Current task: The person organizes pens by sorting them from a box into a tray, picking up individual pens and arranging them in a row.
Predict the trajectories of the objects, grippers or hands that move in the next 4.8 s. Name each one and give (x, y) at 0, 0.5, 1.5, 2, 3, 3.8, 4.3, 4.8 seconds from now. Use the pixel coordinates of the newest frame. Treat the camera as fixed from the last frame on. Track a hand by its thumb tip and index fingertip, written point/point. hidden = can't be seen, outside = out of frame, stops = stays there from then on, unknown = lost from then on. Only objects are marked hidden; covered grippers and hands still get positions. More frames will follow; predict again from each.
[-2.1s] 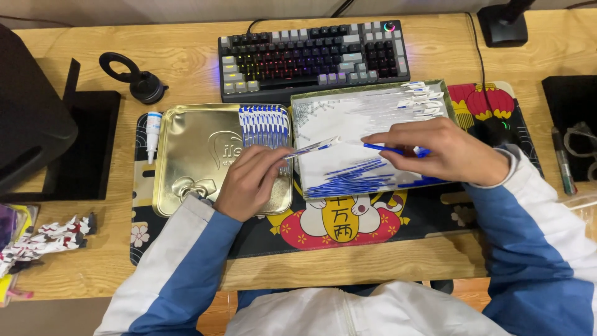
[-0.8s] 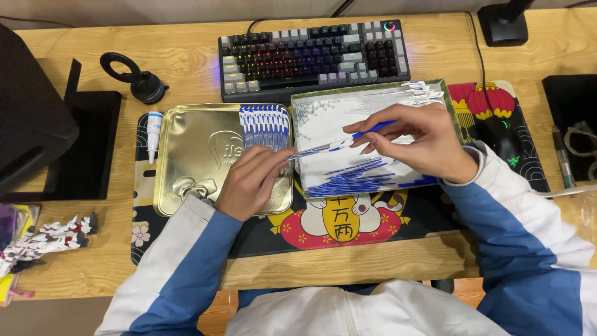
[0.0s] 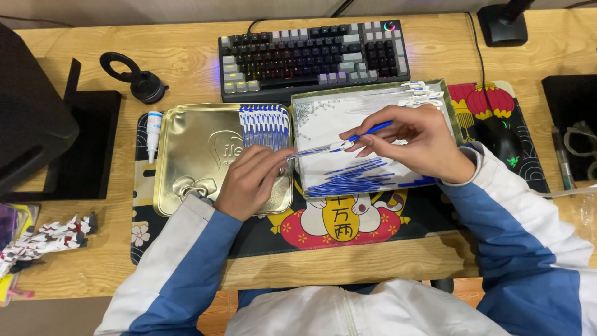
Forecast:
clear pen barrel with white clip: (315, 150) (318, 150) (316, 149) (318, 147) (322, 154) (321, 161) (323, 162) (328, 167)
blue pen refill with plunger: (353, 139) (347, 142) (355, 137) (349, 139) (341, 150) (334, 160) (332, 162) (334, 167)
left hand: (281, 164)/(295, 150) (283, 165)/(295, 150) (278, 162)/(292, 147) (279, 162)/(293, 148) (285, 169)/(298, 156) (285, 169)/(298, 157) (288, 170)/(298, 158) (294, 175)/(300, 162)
right hand: (364, 140)/(357, 136) (361, 143)/(354, 137) (364, 139)/(360, 133) (360, 141)/(354, 135) (358, 154)/(347, 143) (354, 164)/(338, 161) (342, 170)/(331, 159) (335, 169)/(329, 163)

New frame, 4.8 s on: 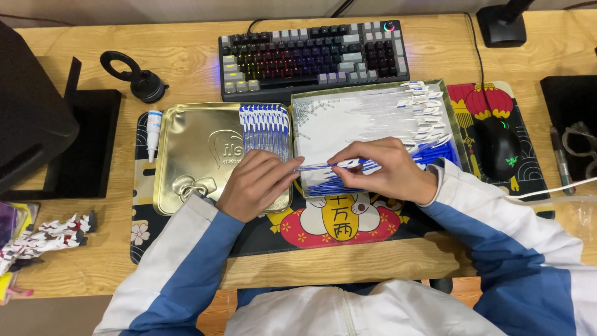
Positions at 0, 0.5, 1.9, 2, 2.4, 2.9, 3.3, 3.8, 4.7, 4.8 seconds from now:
clear pen barrel with white clip: (328, 166) (240, 113) (237, 139) stops
blue pen refill with plunger: (334, 166) (241, 107) (237, 136) stops
clear pen barrel with white clip: hidden hidden hidden hidden hidden hidden hidden (399, 104) (316, 162) (315, 163)
left hand: (294, 175)/(300, 161) (241, 143)/(238, 126) (246, 149)/(238, 127) (247, 149)/(238, 126) (247, 147)/(238, 126) (249, 146)/(239, 125) (248, 145)/(239, 126) (242, 141)/(238, 122) (287, 172)/(298, 159) (285, 172)/(297, 159)
right hand: (335, 169)/(329, 163) (346, 143)/(335, 107) (346, 132)/(344, 130) (345, 132)/(344, 131) (350, 124)/(351, 122) (369, 126)/(369, 118) (370, 126)/(371, 122) (381, 100)/(377, 95) (315, 168)/(295, 155) (313, 169)/(300, 156)

